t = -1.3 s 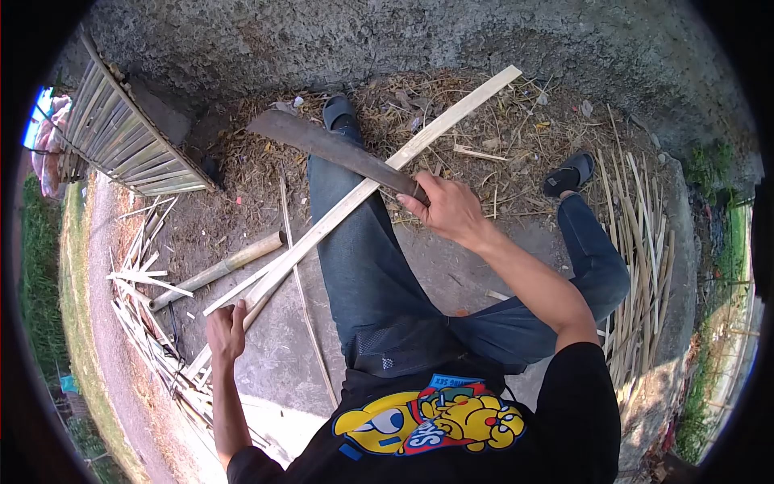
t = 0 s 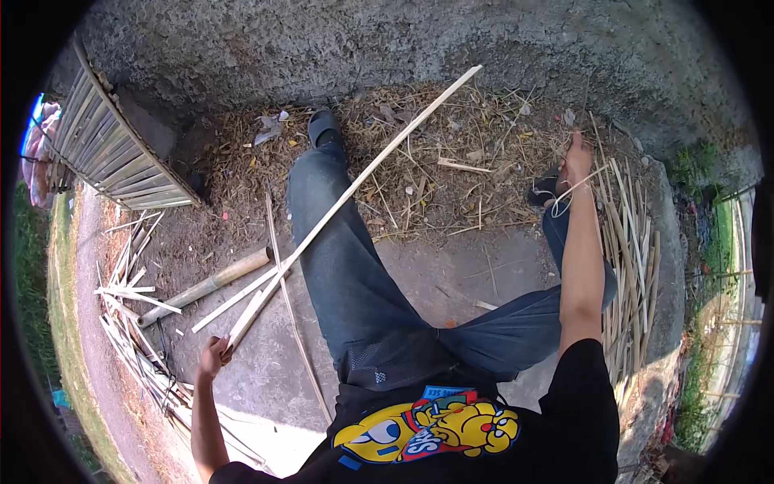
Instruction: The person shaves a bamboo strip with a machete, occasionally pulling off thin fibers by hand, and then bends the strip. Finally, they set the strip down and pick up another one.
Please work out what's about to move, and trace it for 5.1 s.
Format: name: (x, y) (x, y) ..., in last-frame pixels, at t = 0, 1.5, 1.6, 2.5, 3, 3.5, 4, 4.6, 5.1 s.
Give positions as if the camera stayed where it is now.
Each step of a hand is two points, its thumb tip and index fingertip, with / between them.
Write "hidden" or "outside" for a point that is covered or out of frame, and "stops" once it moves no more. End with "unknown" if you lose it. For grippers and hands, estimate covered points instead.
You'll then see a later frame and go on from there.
machete with wooden handle: hidden (727, 282) (721, 286) (537, 320) (628, 318) (708, 147) (268, 255) (323, 234) (442, 67)
long pale bamboo strip: (345, 196) (593, 154) (593, 157) (268, 337) (318, 351) stops
long pale bamboo strip: (487, 306) (487, 306) (487, 306) (540, 320) (628, 297) (612, 104) (404, 81) (371, 134) (409, 115)
left hand: (226, 329)/(219, 351) (603, 151)/(560, 136) (608, 150)/(565, 135) (278, 363)/(265, 368) (274, 196)/(268, 185) (498, 195)/(407, 13) (315, 239)/(319, 254) (307, 294)/(309, 325) (293, 267)/(289, 285)
right hand: (576, 127)/(563, 145) (671, 281)/(676, 283) (668, 287)/(672, 289) (523, 307)/(524, 311) (626, 290)/(626, 297) (635, 99)/(657, 114) (369, 239)/(377, 225) (366, 244)/(399, 217) (390, 127)/(406, 130)

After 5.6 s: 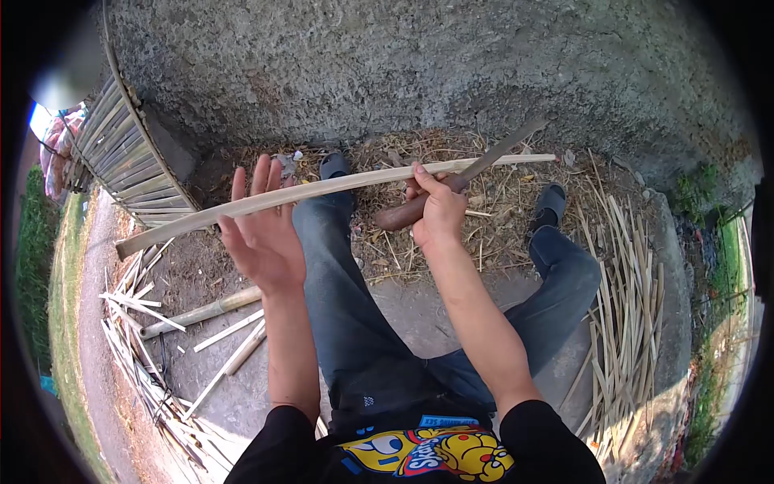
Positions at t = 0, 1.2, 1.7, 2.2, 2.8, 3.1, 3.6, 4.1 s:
machete with wooden handle: (478, 167) (491, 191) (451, 245) (505, 186) (428, 235) (531, 194) (498, 184) (536, 196)
long pale bamboo strip: (387, 175) (426, 139) (440, 127) (415, 129) (431, 146) (422, 143) (422, 134) (436, 143)
left hand: (213, 211)/(247, 167) outside/(377, 34) outside/(411, 7) (323, 11)/(377, 54) (388, 10)/(411, 65) (330, 16)/(369, 60) (355, 9)/(384, 54) (397, 10)/(411, 61)
right hand: (419, 161)/(432, 166) (502, 210)/(474, 238) (460, 260)/(447, 291) (501, 216)/(467, 239) (435, 240)/(430, 273) (543, 203)/(496, 228) (484, 209)/(455, 231) (540, 213)/(490, 221)

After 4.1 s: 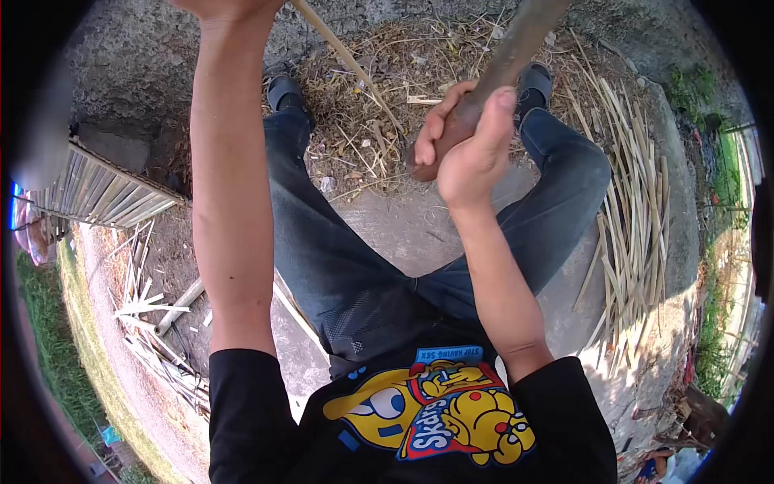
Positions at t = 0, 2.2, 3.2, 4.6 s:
machete with wooden handle: (508, 60) (357, 110) (372, 143) (448, 71)
long pale bamboo strip: (307, 12) (289, 29) (287, 61) (246, 33)
right hand: (518, 84)/(445, 104) (384, 125)/(377, 163) (387, 151)/(388, 180) (455, 84)/(432, 123)

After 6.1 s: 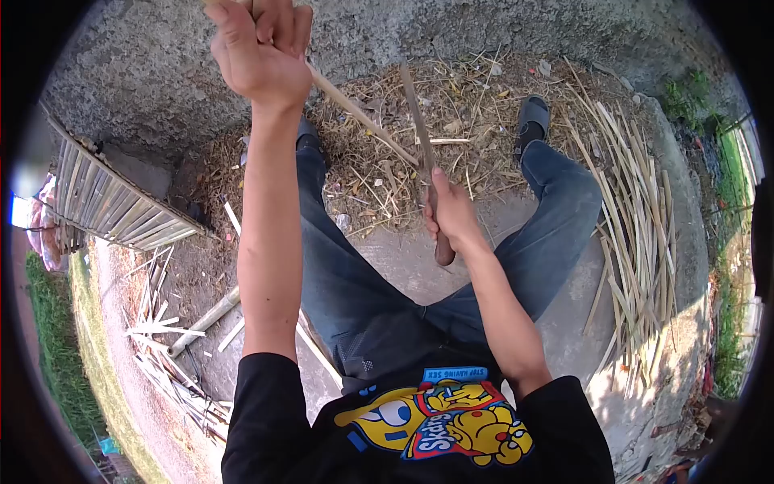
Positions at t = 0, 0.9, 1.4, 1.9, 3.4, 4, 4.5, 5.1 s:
machete with wooden handle: (426, 151) (392, 182) (395, 184) (429, 157) (423, 172) (406, 153) (409, 140) (397, 141)
long pale bamboo strip: (319, 80) (299, 94) (292, 92) (275, 105) (302, 103) (325, 91) (335, 80) (268, 101)
left hand: (193, 19)/(252, 36) (162, 46)/(221, 58) (162, 54)/(225, 64) (119, 111)/(198, 96) (144, 71)/(228, 79) outside/(256, 27) outside/(260, 21) (123, 44)/(190, 56)
right hand: (434, 163)/(426, 195) (399, 173)/(400, 205) (397, 189)/(401, 215) (437, 181)/(421, 196) (428, 187)/(422, 218) (420, 169)/(404, 203) (420, 162)/(408, 200) (418, 159)/(400, 202)

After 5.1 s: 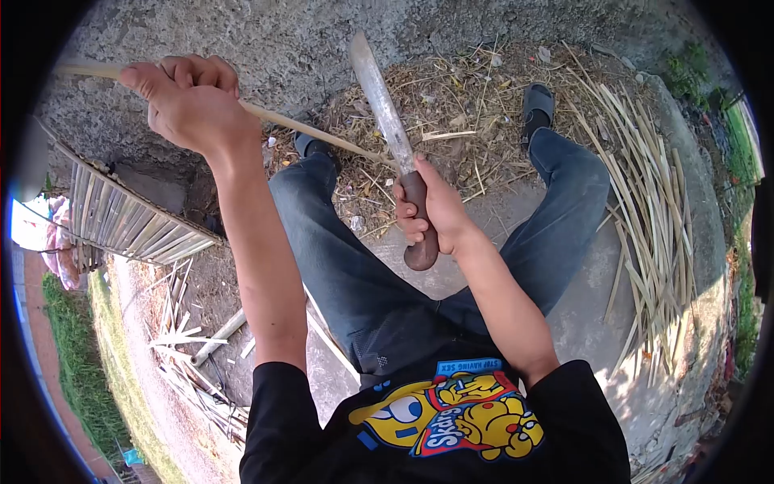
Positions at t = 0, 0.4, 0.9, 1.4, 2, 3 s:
machete with wooden handle: (394, 139) (411, 133) (400, 141) (389, 128) (378, 124) (410, 194)
long pale bamboo strip: (261, 113) (284, 107) (294, 108) (270, 112) (262, 100) (312, 85)
left hand: (123, 75)/(186, 80) (156, 31)/(204, 44) (162, 22)/(223, 54) (143, 53)/(196, 62) (157, 74)/(198, 78) outside/(239, 24)
right hand: (417, 154)/(403, 198) (416, 178)/(398, 213) (405, 190)/(391, 216) (407, 155)/(382, 196) (397, 143)/(387, 179) (412, 220)/(415, 239)

